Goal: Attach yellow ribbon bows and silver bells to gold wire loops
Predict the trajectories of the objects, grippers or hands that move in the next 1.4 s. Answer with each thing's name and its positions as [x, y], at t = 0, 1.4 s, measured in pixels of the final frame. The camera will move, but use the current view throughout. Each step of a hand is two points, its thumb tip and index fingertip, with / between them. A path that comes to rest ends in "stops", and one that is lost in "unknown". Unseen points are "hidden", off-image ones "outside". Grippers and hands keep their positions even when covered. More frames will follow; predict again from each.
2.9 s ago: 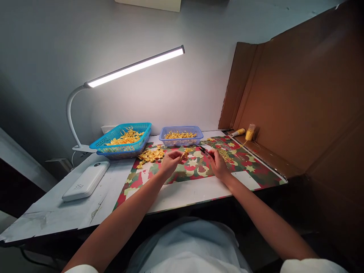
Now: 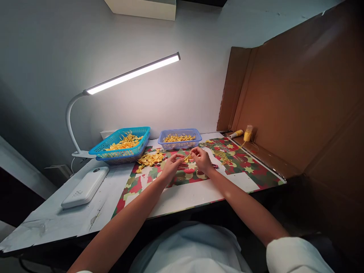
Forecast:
yellow ribbon bow with bell and wire loop: [187, 159] [159, 160]
left hand: [186, 158]/[184, 157] [163, 159]/[166, 160]
right hand: [191, 153]/[190, 155] [175, 163]/[177, 166]

